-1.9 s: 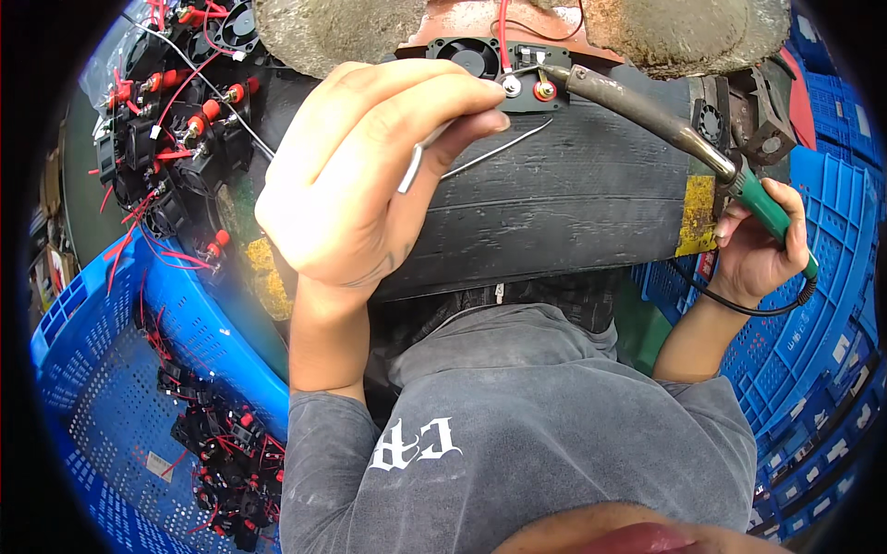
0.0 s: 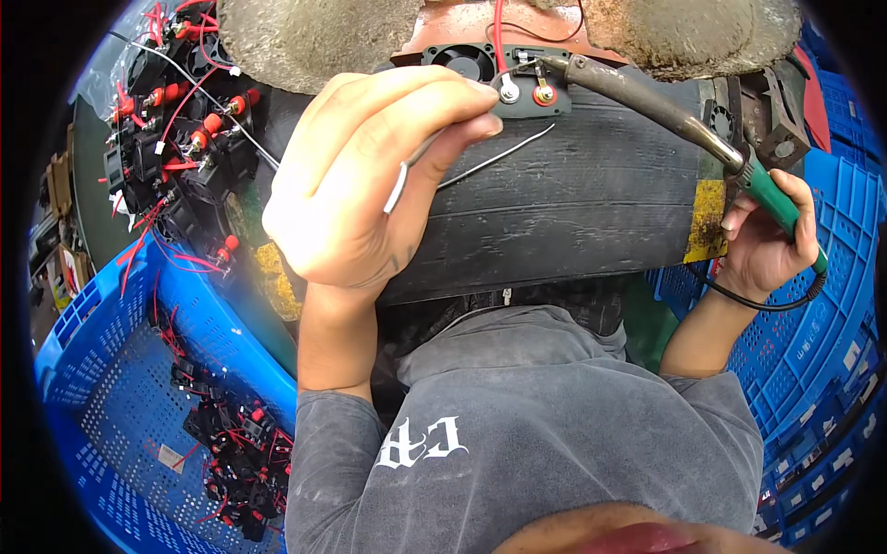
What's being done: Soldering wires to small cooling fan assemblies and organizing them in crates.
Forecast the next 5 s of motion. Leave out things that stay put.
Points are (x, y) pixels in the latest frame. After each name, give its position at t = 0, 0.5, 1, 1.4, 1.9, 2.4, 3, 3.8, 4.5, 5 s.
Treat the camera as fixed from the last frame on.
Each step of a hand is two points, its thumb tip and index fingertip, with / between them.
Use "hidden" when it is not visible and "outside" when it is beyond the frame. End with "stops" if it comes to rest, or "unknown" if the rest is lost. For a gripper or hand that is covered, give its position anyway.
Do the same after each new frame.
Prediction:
green-handled soldering iron: (707, 143) (706, 145) (708, 144) (709, 149) (712, 149) (714, 149) (714, 141) (739, 199) (775, 253) (790, 207)
short piece of solder wire: hidden (413, 144) (412, 146) (410, 146) (412, 150) (414, 154) (396, 168) (535, 247) (543, 215) (543, 215)
black fan assembly with red wire: (496, 78) (496, 78) (496, 78) (496, 78) (496, 78) (496, 78) (496, 78) (496, 78) (505, 83) (479, 273)
right hand: (814, 225)/(773, 165) (816, 230)/(772, 164) (820, 232)/(778, 166) (820, 239)/(780, 173) (816, 233)/(777, 170) (815, 224)/(774, 164) (816, 213)/(774, 156) (805, 287)/(789, 239) (802, 334)/(798, 295) (822, 296)/(816, 256)

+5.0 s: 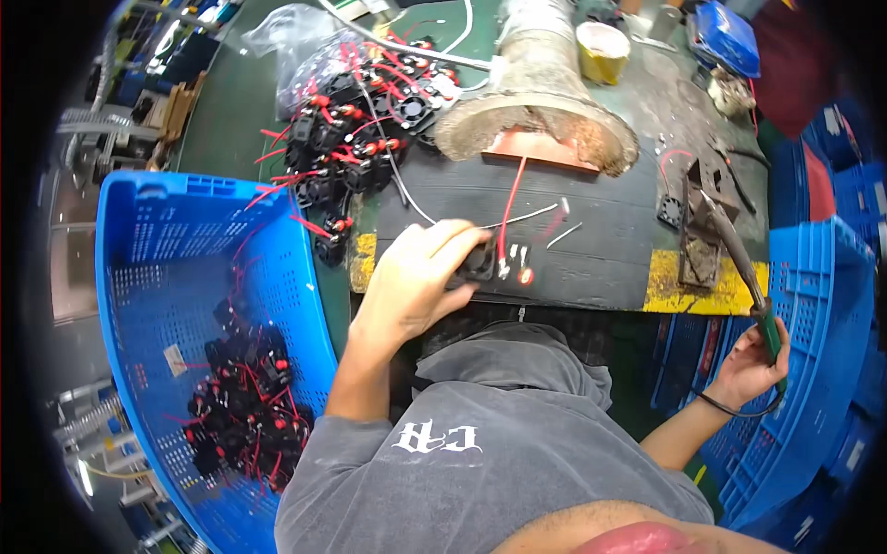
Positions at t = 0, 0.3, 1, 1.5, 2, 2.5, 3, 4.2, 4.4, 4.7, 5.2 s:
green-handled soldering iron: (748, 277) (751, 259) (789, 265) (787, 258) (776, 283) (748, 297) (716, 250) (715, 238) stops
black fan assembly with red wire: (499, 263) (341, 256) (337, 110) (336, 117) hidden hidden hidden (336, 121) stops
left hand: (465, 284)/(482, 233) (342, 293)/(321, 240) (341, 139)/(316, 116) (339, 145)/(312, 120) (359, 202)/(348, 187) (384, 228)/(381, 214) (379, 228)/(378, 216) (412, 231)/(409, 219) (413, 232)/(407, 223) (418, 235)/(410, 224) (424, 253)/(416, 226)
right hand: (787, 346)/(777, 314) (794, 325)/(782, 291) (820, 344)/(808, 309) (821, 337)/(809, 300) (807, 363)/(799, 326) (775, 349)/(764, 320) (699, 283)/(713, 269) (552, 290)/(537, 277) (499, 288)/(488, 279) (505, 286)/(492, 276) (522, 257)/(499, 239)

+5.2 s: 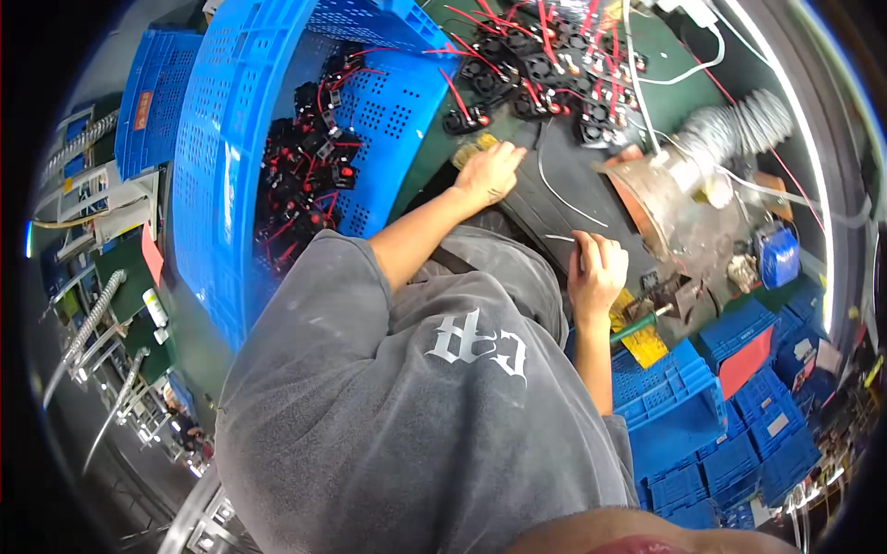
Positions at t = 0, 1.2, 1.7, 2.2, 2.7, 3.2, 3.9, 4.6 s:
black fan assembly with red wire: (552, 68) (554, 60) (643, 178) (692, 240) (677, 220) (686, 223) stops
bunch of black fan assemblies with red wires: hidden hidden hidden hidden hidden (561, 82) (515, 49) (509, 49)
left hand: (512, 172)/(522, 152) (538, 78)/(533, 50) (615, 179)/(639, 148) (684, 228)/(691, 224) (680, 203)/(681, 201) (629, 166)/(633, 159) (531, 82)/(531, 18) (523, 69)/(499, 26)
right hand: (578, 249)/(578, 235) (632, 313)/(635, 307) (661, 320)/(663, 315) (628, 388)/(634, 384) (622, 407)/(627, 403) (661, 362)/(664, 356) (670, 334)/(674, 325) (663, 338)/(668, 330)

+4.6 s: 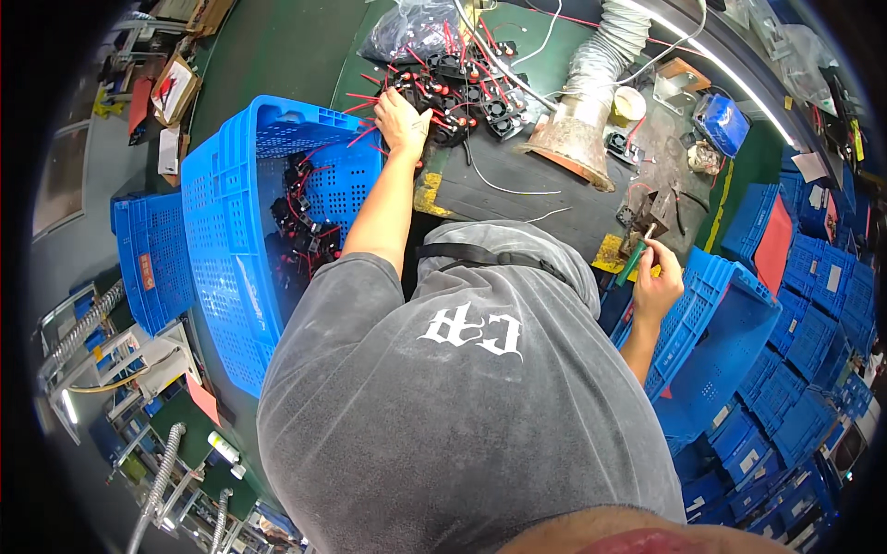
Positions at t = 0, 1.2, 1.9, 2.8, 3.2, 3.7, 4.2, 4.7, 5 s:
bunch of black fan assemblies with red wires: (407, 102) (600, 188) (719, 347) hidden hidden hidden hidden hidden hidden
small bunch of black fan assemblies: hidden hidden hidden hidden (429, 122) (429, 122) (425, 120) (425, 120) (412, 115)
long curved solder wire: (496, 187) (496, 187) (496, 187) (496, 187) (496, 187) (496, 187) (496, 187) (496, 187) (473, 212)
left hand: (429, 110)/(391, 89) (603, 201)/(584, 120) (689, 335)/(714, 338) (514, 206)/(520, 197) (453, 165)/(415, 129) (464, 147)/(432, 100) (456, 144)/(433, 106) (447, 145)/(432, 113) (434, 131)/(410, 106)
right hand: (651, 250)/(651, 242) (671, 298)/(674, 294) (638, 401)/(636, 398) (658, 386)/(648, 388) (682, 363)/(679, 359) (642, 341)/(637, 340) (620, 324)/(614, 322) (604, 364)/(597, 362) (594, 362)/(588, 359)

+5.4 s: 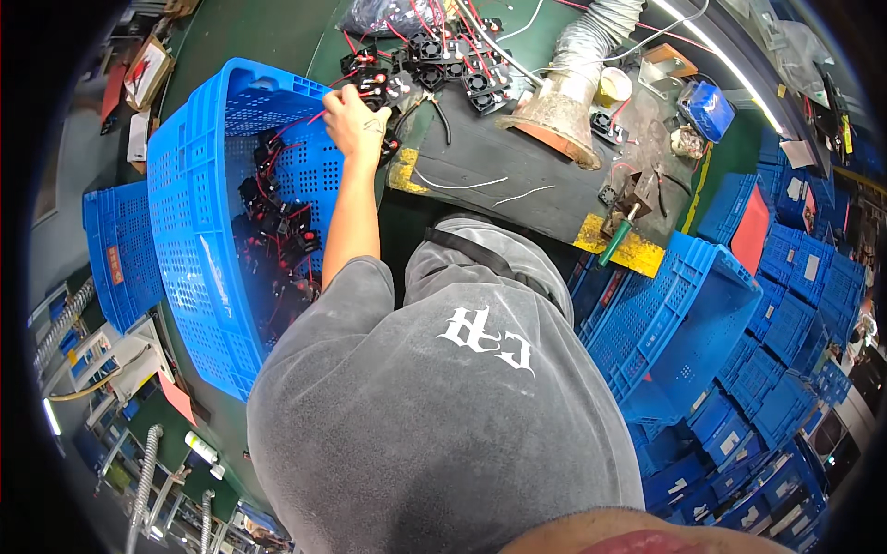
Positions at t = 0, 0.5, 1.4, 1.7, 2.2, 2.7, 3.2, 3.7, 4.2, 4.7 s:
small bunch of black fan assemblies: (371, 87) (332, 83) (300, 212) (391, 185) (707, 351) (675, 339) hidden hidden hidden hidden
long curved solder wire: (427, 183) (386, 198) (360, 163) hidden hidden hidden hidden (395, 183) stops
left hand: (384, 110)/(354, 90) (345, 99)/(309, 97) (314, 220)/(280, 232) (393, 202)/(355, 196) (679, 319)/(717, 312) (652, 320)/(667, 329) (678, 250)/(686, 249) (414, 149)/(416, 139) (455, 59)/(409, 32) (445, 57)/(414, 37)
right hand: (569, 344)/(563, 340) (570, 346)/(564, 341) (585, 337)/(581, 334) (584, 329)/(580, 329) (633, 385)/(630, 391) (628, 376)/(626, 381) (627, 374)/(623, 376) (633, 383)/(626, 383) (640, 382)/(633, 383) (630, 383)/(630, 388)

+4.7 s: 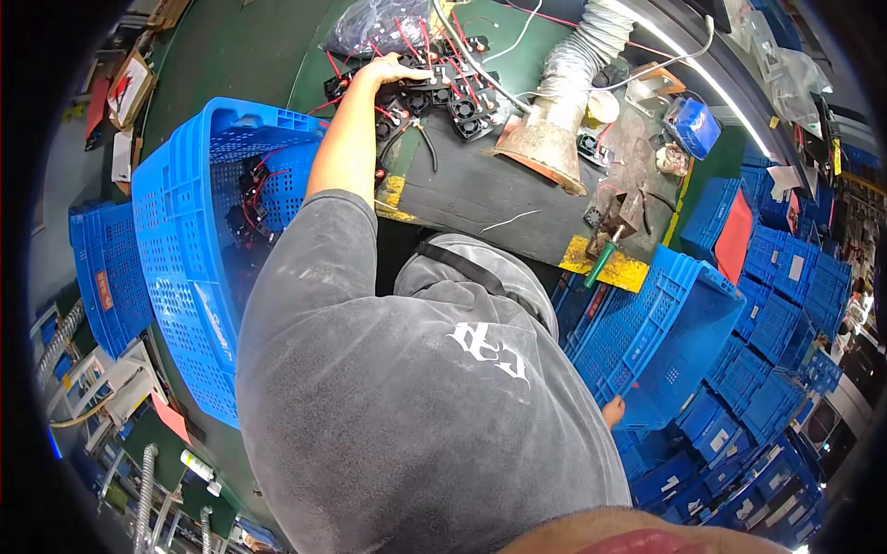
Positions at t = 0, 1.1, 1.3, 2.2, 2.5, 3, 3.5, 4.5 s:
large bunch of black fan assemblies: (413, 83) (429, 83) (434, 82) (423, 88) (418, 93) (421, 130) (422, 184) (634, 308)
left hand: (430, 78)/(398, 55) (436, 95)/(429, 54) (441, 97)/(437, 61) (437, 94)/(428, 58) (426, 93)/(407, 59) (426, 135)/(400, 103) (406, 204)/(406, 152) (632, 318)/(654, 249)

